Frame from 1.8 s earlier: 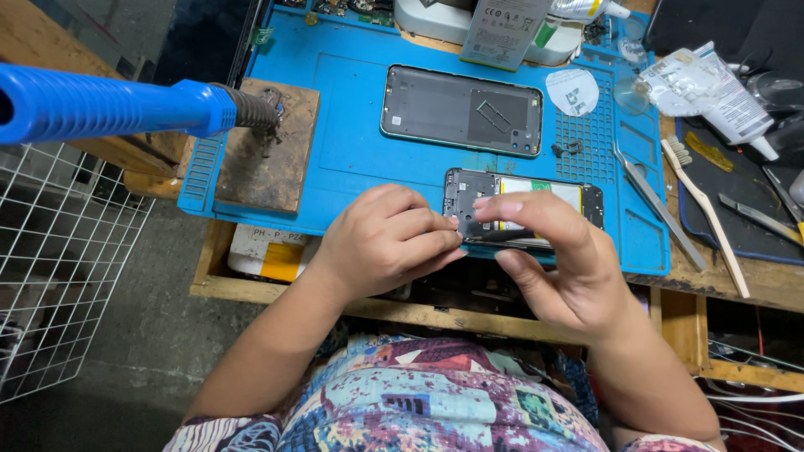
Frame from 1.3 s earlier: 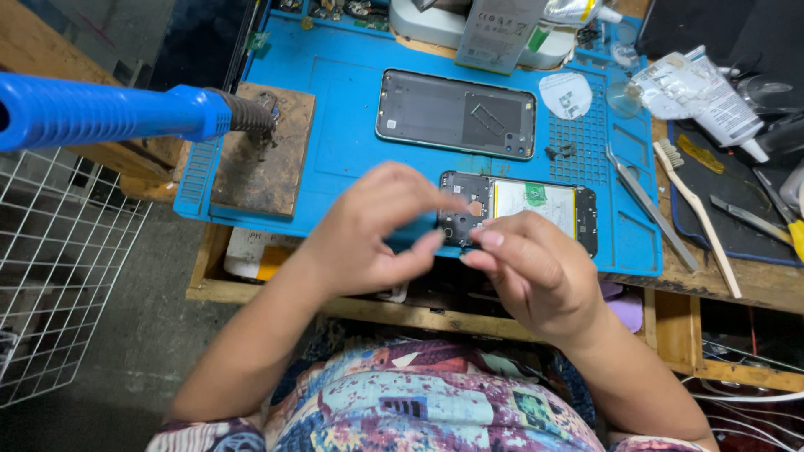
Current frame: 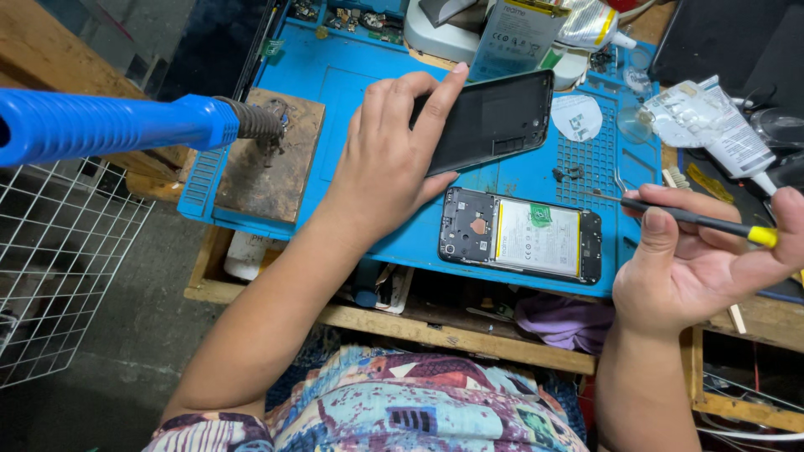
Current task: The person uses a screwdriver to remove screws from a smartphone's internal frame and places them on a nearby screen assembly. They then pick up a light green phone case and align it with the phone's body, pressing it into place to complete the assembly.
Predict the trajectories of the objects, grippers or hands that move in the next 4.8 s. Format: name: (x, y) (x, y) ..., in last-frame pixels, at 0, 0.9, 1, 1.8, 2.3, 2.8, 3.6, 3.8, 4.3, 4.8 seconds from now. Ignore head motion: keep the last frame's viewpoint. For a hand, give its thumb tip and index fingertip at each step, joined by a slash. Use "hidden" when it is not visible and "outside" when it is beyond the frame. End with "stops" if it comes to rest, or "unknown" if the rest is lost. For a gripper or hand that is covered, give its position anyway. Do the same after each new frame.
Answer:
black screwdriver with yellow cap: (691, 218) (670, 204) (669, 207) (672, 206) (673, 206) (674, 208) (669, 211) stops
left hand: (450, 176)/(460, 66) (449, 171)/(438, 103) (446, 171)/(437, 100) (359, 39)/(349, 37) (364, 28)/(355, 33) (362, 21)/(358, 25) (363, 103)/(366, 104) (367, 105)/(369, 105) (402, 126)/(410, 115) (447, 158)/(420, 89)
right hand: (644, 223)/(750, 209) (637, 208)/(731, 183) (636, 209)/(731, 183) (635, 208)/(726, 185) (638, 209)/(728, 184) (638, 212)/(730, 189) (635, 213)/(727, 190) stops

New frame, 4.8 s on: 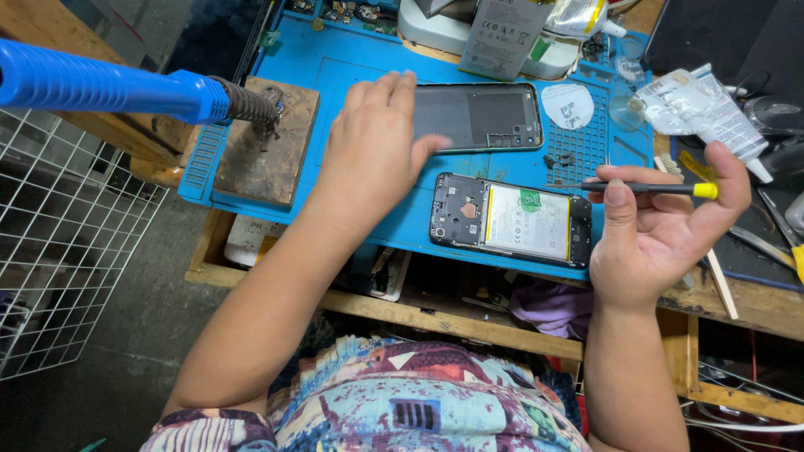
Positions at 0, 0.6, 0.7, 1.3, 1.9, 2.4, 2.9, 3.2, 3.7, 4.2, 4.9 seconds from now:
black screwdriver with yellow cap: (648, 187) (646, 187) (649, 181) (564, 97) (483, 25) (457, 21) (459, 21) (467, 17) (597, 143) (539, 175) (525, 173)
phone back cover: (465, 117) (493, 120) stops
left hand: (436, 143)/(408, 76) (409, 127)/(404, 64) (403, 136)/(405, 81) (414, 159)/(423, 114) (413, 162)/(423, 120) (412, 166)/(423, 121) (411, 167)/(422, 122) (410, 167)/(421, 122) (422, 196)/(444, 173) (438, 256)/(438, 175) (439, 248)/(439, 173)
right hand: (615, 193)/(702, 165) (613, 192)/(699, 163) (613, 188)/(702, 155) (545, 99)/(590, 45) (481, 36)/outside (457, 35)/(455, 6) (451, 35)/(457, 3) (461, 33)/outside (574, 143)/(624, 117) (526, 179)/(563, 154) (516, 177)/(550, 157)

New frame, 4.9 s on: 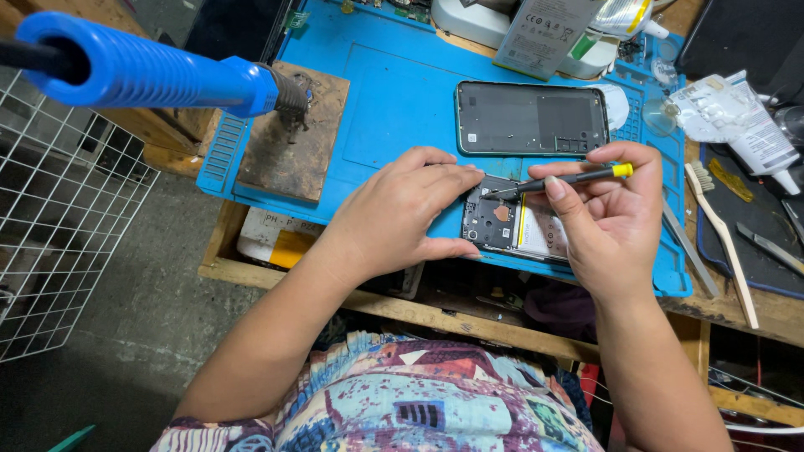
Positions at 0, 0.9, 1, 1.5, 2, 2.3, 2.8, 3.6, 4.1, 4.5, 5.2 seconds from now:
black screwdriver with yellow cap: (565, 181) (571, 182) (571, 179) (525, 176) (531, 178) (529, 182) (518, 182) (523, 165) (521, 175) (519, 170) (524, 175)
left hand: (471, 255)/(478, 176) (473, 255)/(482, 191) (473, 255)/(483, 191) (471, 255)/(473, 193) (468, 254)/(472, 197) stops
right hand: (555, 184)/(594, 165) (556, 184)/(600, 163) (553, 185)/(597, 161) (506, 187)/(524, 153) (514, 187)/(531, 152) (515, 192)/(529, 160) (491, 202)/(527, 146) (498, 177)/(522, 130) (486, 187)/(525, 137) (497, 182)/(515, 140) (510, 197)/(521, 143)

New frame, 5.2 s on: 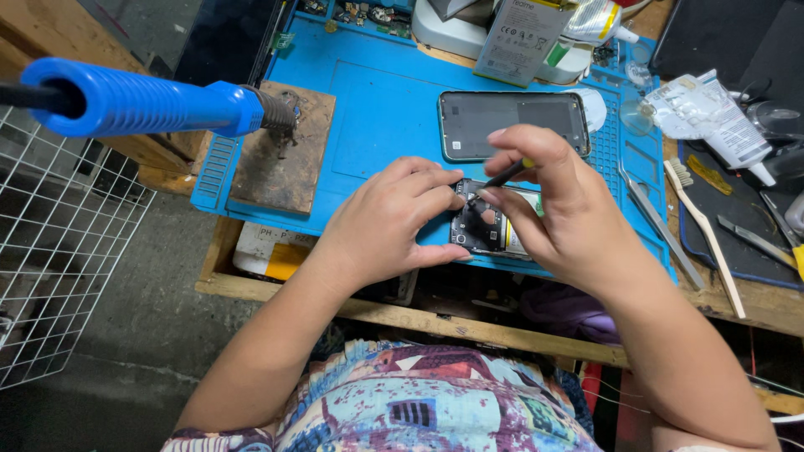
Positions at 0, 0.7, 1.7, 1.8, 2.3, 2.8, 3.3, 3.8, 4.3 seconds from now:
black screwdriver with yellow cap: (504, 176) (511, 182) (605, 122) (609, 141) (556, 161) (547, 158) (548, 160) (551, 158) (508, 151)
left hand: (461, 256)/(453, 203) (461, 255)/(451, 203) (462, 253)/(450, 204) (462, 254)/(449, 203) (461, 254)/(450, 202) (462, 253)/(449, 202) (463, 255)/(451, 201) (466, 254)/(461, 176) (464, 254)/(460, 178)
right hand: (494, 197)/(498, 145) (513, 197)/(514, 149) (578, 131)/(631, 95) (580, 147)/(637, 120) (536, 169)/(586, 147) (529, 165)/(575, 145) (527, 166)/(573, 141) (528, 165)/(574, 142) (495, 170)/(504, 113)

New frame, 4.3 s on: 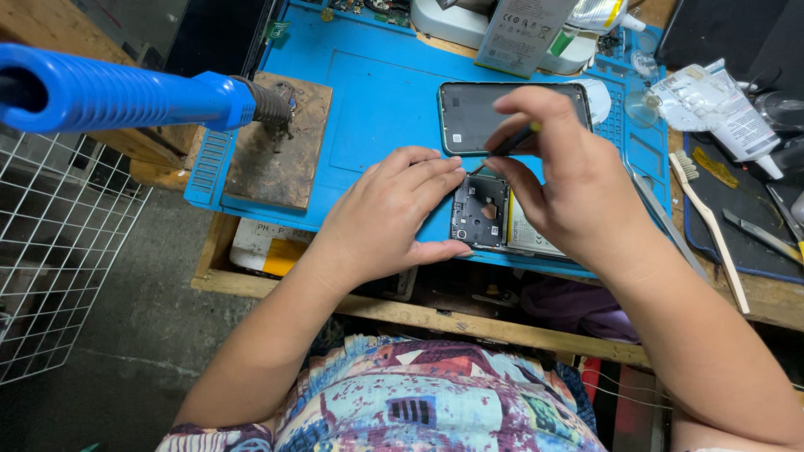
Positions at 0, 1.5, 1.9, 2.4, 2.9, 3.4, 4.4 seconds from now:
black screwdriver with yellow cap: (509, 144) (510, 133) (511, 130) (509, 132) (511, 139) (568, 96) (578, 151)
left hand: (464, 250)/(460, 172) (465, 250)/(461, 172) (464, 249)/(460, 174) (464, 249)/(460, 174) (463, 249)/(458, 174) (461, 250)/(457, 174) (461, 257)/(464, 145)
right hand: (496, 163)/(505, 105) (481, 145)/(497, 95) (495, 140)/(500, 87) (496, 148)/(497, 84) (508, 148)/(526, 82) (549, 105)/(590, 54) (563, 156)/(613, 104)

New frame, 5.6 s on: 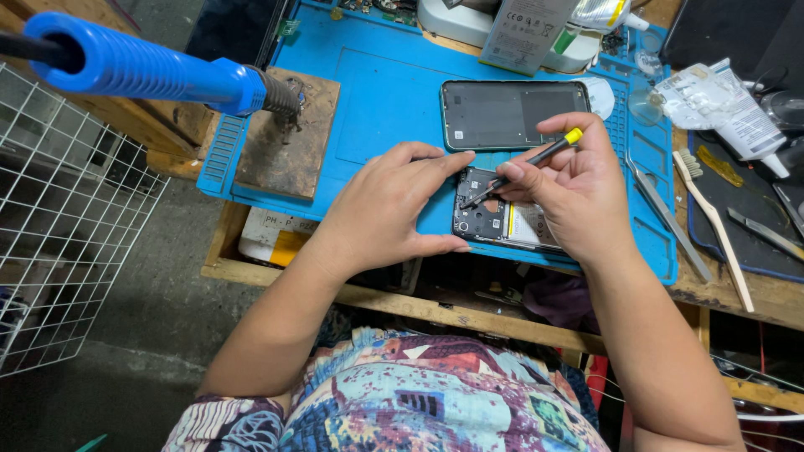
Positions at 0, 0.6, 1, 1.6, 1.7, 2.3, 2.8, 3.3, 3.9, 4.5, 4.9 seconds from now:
black screwdriver with yellow cap: (530, 163) (532, 162) (532, 167) (492, 180) (490, 188) (486, 194) (476, 197) (497, 185) (485, 193) (487, 202) (488, 208)
opened smartphone with exposed battery: (528, 212) (530, 213) (526, 214) (511, 211) (510, 210) (511, 211) (593, 229) (518, 214) (579, 222) stops
left hand: (463, 248)/(466, 154) (461, 248)/(466, 160) (461, 249)/(465, 163) (460, 248)/(467, 163) (459, 246)/(466, 163) (459, 243)/(464, 163) (460, 245)/(460, 161) (459, 246)/(466, 156) (461, 245)/(469, 137) (465, 245)/(476, 138) (463, 245)/(477, 137)
right hand: (515, 166)/(543, 130) (513, 167)/(545, 130) (505, 176)/(543, 134) (474, 201)/(488, 150) (465, 206)/(486, 150) (462, 211)/(480, 152) (448, 212)/(465, 155) (466, 202)/(492, 144) (470, 206)/(488, 158) (474, 204)/(486, 173) (484, 216)/(489, 176)

